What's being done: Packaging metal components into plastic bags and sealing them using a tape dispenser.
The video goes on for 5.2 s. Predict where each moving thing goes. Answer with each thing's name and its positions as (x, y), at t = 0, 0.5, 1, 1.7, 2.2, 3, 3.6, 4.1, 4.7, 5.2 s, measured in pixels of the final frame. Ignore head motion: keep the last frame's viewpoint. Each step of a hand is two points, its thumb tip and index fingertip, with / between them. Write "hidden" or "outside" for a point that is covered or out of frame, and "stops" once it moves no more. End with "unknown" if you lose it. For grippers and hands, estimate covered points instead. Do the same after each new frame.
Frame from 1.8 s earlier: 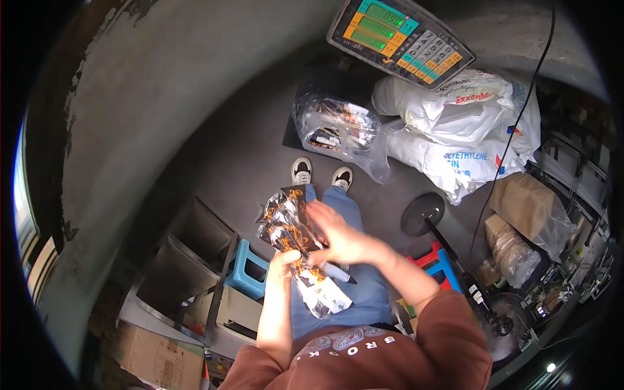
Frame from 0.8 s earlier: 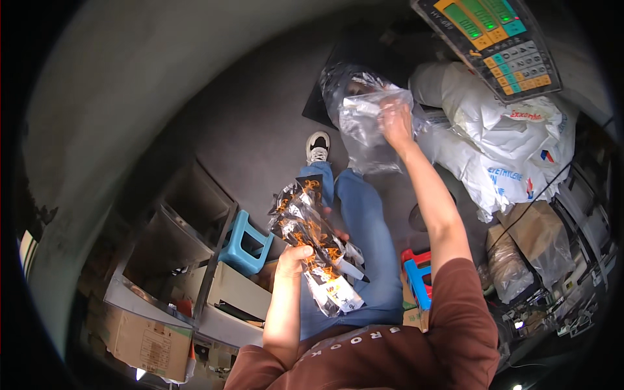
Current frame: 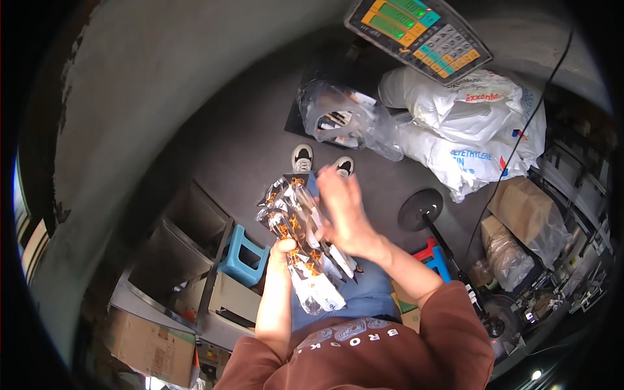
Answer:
large bundle of black, white and orange packets: (302, 244) (271, 277) outside (415, 389) (407, 376) outside outside (193, 388) (125, 334) (155, 387)
clear plastic bag of components: (343, 118) (326, 112) (295, 331) outside outside outside outside outside outside (242, 386)
left hand: (291, 242)/(305, 204) (254, 285)/(270, 234) outside/(311, 378) (423, 374)/(414, 374) (415, 364)/(410, 369) outside (251, 387)/(252, 384) (185, 385)/(182, 381) (118, 331)/(111, 326) (195, 383)/(188, 386)
right hand: (313, 222)/(337, 170) (353, 128)/(351, 124) (316, 344)/(316, 338) outside outside outside outside outside outside outside

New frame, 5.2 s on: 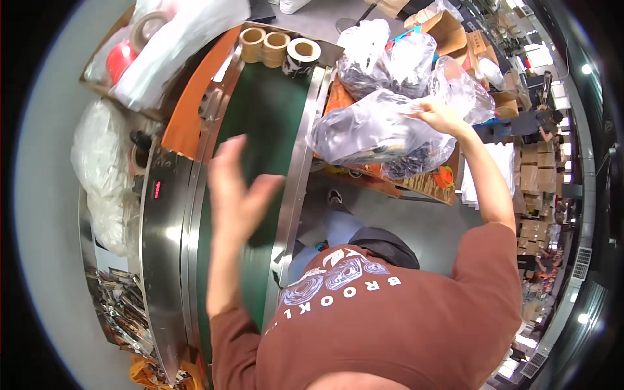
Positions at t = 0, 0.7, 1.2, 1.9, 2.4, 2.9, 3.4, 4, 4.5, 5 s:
clear plastic bag of components: (372, 130) (390, 129) (360, 127) (358, 124) (379, 122) (379, 122) (379, 122) (382, 121) (368, 120) (360, 126)
orange tape dispenser with yellowish tape roll: (443, 177) (443, 177) (443, 177) (443, 177) (443, 177) (443, 177) (443, 177) (443, 177) (443, 176) (442, 199)
left hand: (265, 185)/(233, 145) (388, 127)/(377, 104) (357, 121)/(344, 124) (352, 118)/(339, 103) (381, 210)/(374, 204) (380, 200)/(381, 189) (400, 205)/(401, 194) (372, 141)/(362, 91) (365, 131)/(355, 123) (358, 126)/(350, 127)
right hand: (411, 112)/(405, 108) (400, 115)/(392, 111) (392, 147)/(382, 152) (401, 187)/(398, 179) (413, 225)/(411, 216) (417, 216)/(415, 206) (434, 236)/(429, 229) (379, 156)/(374, 156) (442, 183)/(442, 183) (450, 194)/(440, 196)

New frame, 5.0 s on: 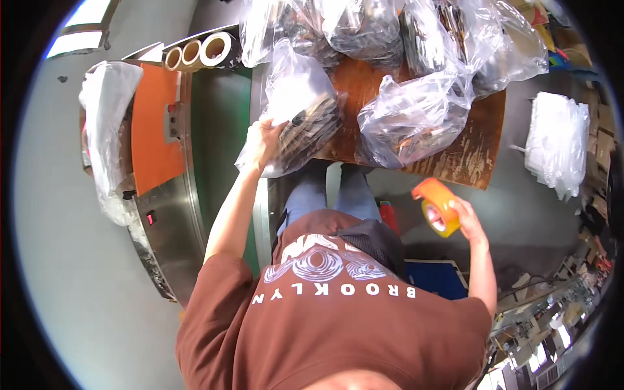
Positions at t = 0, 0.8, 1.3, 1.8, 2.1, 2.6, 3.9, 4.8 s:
clear plastic bag of components: (295, 117) (270, 132) (206, 131) (206, 131) (294, 125) (269, 127) (284, 119) (286, 121)
orange tape dispenser with yellowish tape roll: (438, 206) (261, 73) (335, 142) (285, 147) (267, 127) (261, 130) (462, 175) (474, 167)
left hand: (287, 122)/(283, 123) (301, 119)/(286, 105) (231, 128)/(258, 134) (242, 99)/(250, 100) (287, 105)/(286, 107) (297, 136)/(301, 126) (326, 159)/(326, 154) (412, 115)/(402, 119)
right hand: (452, 201)/(443, 197) (267, 31)/(240, 71) (317, 167)/(361, 142) (267, 174)/(300, 156) (249, 104)/(277, 113) (247, 114)/(270, 126) (450, 171)/(460, 179) (460, 130)/(452, 123)

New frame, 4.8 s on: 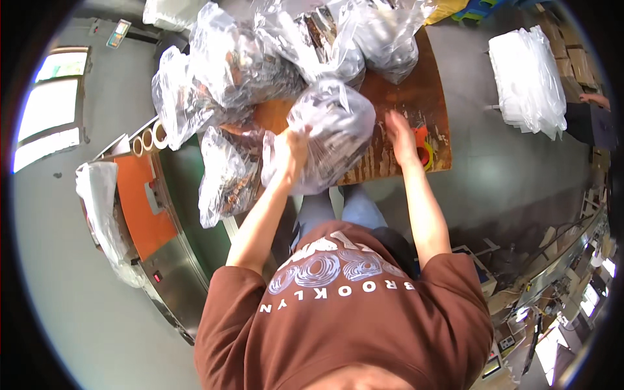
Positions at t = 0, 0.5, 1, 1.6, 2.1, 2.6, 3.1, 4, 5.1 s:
clear plastic bag of components: (327, 135) (308, 175) (339, 142) (342, 147) (346, 143) (329, 156) (334, 167) (299, 149) (308, 130)
clear plastic bag of components: (390, 37) (390, 37) (390, 37) (390, 37) (390, 37) (390, 37) (390, 37) (390, 37) (418, 26)
orange tape dispenser with yellowish tape roll: (422, 149) (422, 149) (422, 149) (422, 149) (417, 148) (345, 176) (311, 153) (425, 149) (431, 150)
left hand: (312, 134)/(309, 140) (276, 198)/(269, 189) (301, 156)/(301, 149) (336, 152)/(330, 139) (329, 162)/(326, 159) (343, 152)/(341, 156) (355, 152)/(351, 159) (346, 169)/(350, 150) outside/(371, 5)
right hand: (387, 122)/(380, 118) (375, 127)/(364, 115) (356, 138)/(360, 130) (351, 122)/(351, 123) (404, 160)/(419, 155) (376, 157)/(374, 156) (322, 138)/(335, 138) (412, 159)/(427, 153) (456, 22)/(455, 17)

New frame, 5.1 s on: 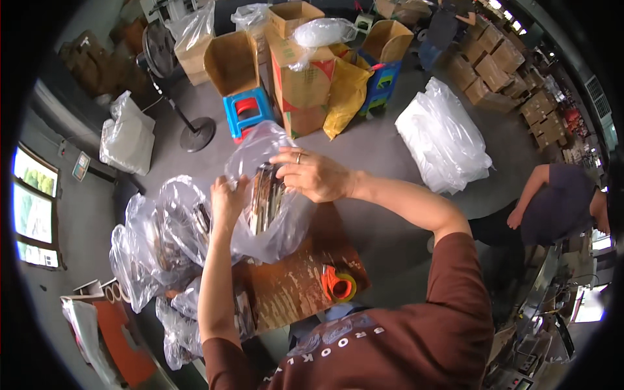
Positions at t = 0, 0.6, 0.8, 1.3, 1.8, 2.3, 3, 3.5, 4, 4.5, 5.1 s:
clear plastic bag of components: (271, 200) (289, 227) (292, 220) (313, 217) (295, 241) (283, 203) (292, 204) (288, 253) (289, 275) (298, 276) (294, 283)
orange tape dispenser with yellowish tape roll: (338, 284) (338, 284) (338, 284) (338, 284) (338, 284) (338, 284) (338, 284) (338, 284) (342, 282) (327, 270) (265, 299)
left hand: (243, 179)/(238, 185) (268, 224)/(259, 222) (279, 215)/(271, 214) (292, 231)/(298, 210) (265, 260)/(273, 251) (250, 203)/(247, 202) (274, 211)/(268, 214) (272, 277)/(267, 258) (282, 311)/(280, 297) (303, 286)/(306, 285) (300, 275)/(308, 280)
right hand: (290, 191)/(288, 186) (259, 197)/(262, 192) (282, 198)/(282, 190) (338, 207)/(332, 209) (328, 196)/(316, 198) (306, 223)/(294, 225) (309, 225)/(301, 229) (290, 238)/(292, 224) (325, 297)/(338, 289) (336, 275)/(336, 259) (253, 295)/(270, 287)

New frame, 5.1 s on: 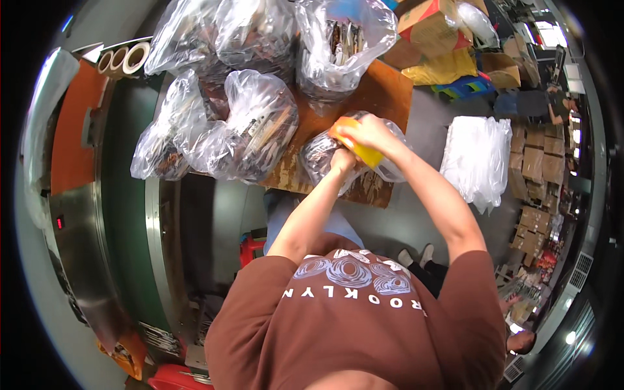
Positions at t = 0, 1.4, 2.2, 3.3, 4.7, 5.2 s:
clear plastic bag of components: (346, 154) (320, 151) (306, 153) stops
clear plastic bag of components: (341, 47) (341, 47) (341, 47) (374, 77) (362, 72) (376, 82)
orange tape dispenser with yellowish tape roll: (357, 141) (385, 182) (385, 182) (385, 182) (387, 180) (450, 101)
left hand: (359, 151)/(359, 161) (298, 155)/(301, 159) (292, 98)/(276, 81) (307, 35)/(312, 42) (349, 71)/(344, 61) (373, 100)/(375, 90)
right hand: (341, 130)/(353, 137) (354, 174)/(353, 157) (326, 174)/(324, 171) (433, 101)/(417, 105) (362, 193)/(374, 195) (451, 107)/(442, 111)

